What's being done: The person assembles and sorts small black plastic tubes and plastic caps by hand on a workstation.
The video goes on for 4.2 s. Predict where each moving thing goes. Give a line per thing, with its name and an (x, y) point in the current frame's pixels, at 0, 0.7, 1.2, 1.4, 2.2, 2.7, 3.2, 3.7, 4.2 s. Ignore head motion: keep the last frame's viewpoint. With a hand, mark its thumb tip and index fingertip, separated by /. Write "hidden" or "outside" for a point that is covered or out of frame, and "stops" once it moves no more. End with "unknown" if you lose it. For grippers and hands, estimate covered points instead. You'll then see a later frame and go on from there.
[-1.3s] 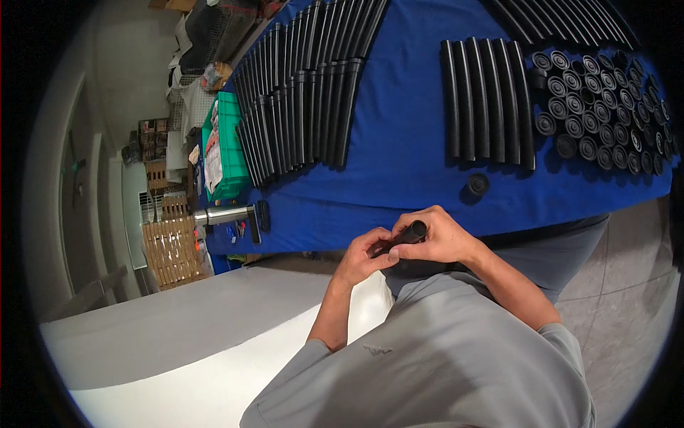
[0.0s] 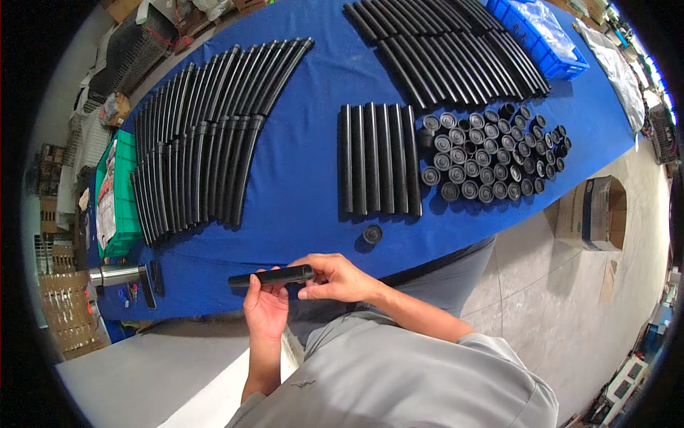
black plastic tube: (271, 277) (294, 270) (294, 288) (301, 289) (299, 287) (275, 269) (287, 266) (299, 288) (299, 299)
left hand: (251, 278)/(261, 271) (286, 276)/(277, 250) (290, 305)/(286, 290) (289, 305)/(289, 295) (288, 304)/(291, 296) (256, 270)/(266, 260) (292, 272)/(270, 247) (300, 304)/(295, 290) (292, 302)/(298, 296)
right hand: (301, 296)/(293, 274) (303, 288)/(295, 263) (303, 298)/(295, 282) (303, 299)/(298, 283) (304, 297)/(296, 279) (314, 293)/(302, 258) (316, 277)/(307, 257) (305, 291)/(295, 272) (308, 302)/(298, 288)

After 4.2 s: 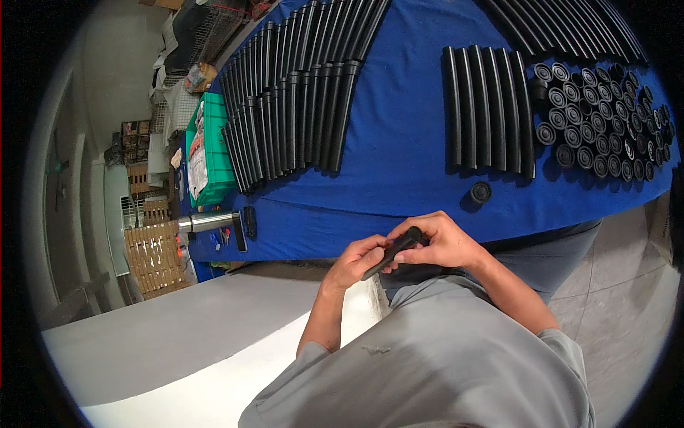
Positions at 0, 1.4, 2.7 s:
black plastic tube: (392, 253) (376, 220) (351, 209)
round black plastic cap: (481, 193) (481, 193) (444, 199)
left hand: (385, 254)/(393, 249) (375, 221)/(366, 208) (376, 210)/(376, 192)
right hand: (400, 257)/(393, 240) (404, 231)/(401, 215) (451, 206)/(458, 180)

